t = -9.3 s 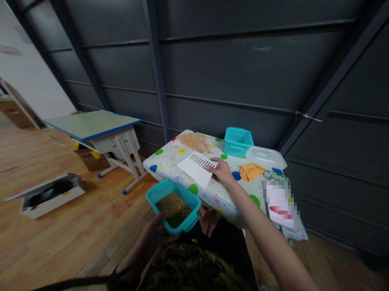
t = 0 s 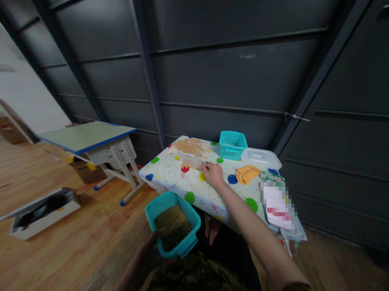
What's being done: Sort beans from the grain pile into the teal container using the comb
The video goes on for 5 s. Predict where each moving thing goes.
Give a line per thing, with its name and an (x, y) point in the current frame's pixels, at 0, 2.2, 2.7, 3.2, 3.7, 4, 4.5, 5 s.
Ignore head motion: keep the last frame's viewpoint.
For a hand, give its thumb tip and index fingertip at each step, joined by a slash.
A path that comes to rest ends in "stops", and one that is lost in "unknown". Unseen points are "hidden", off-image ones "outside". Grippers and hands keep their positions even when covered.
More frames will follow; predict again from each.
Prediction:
white slotted plastic comb: (191, 161) (209, 162) (219, 174) (212, 178) (204, 188) (216, 173) (207, 177) (204, 180)
right hand: (202, 166)/(202, 170) (215, 170)/(214, 173) (220, 181)/(227, 174) (216, 185)/(223, 178) (210, 195)/(217, 187) (219, 178)/(225, 173) (211, 183)/(217, 175) (210, 186)/(217, 179)

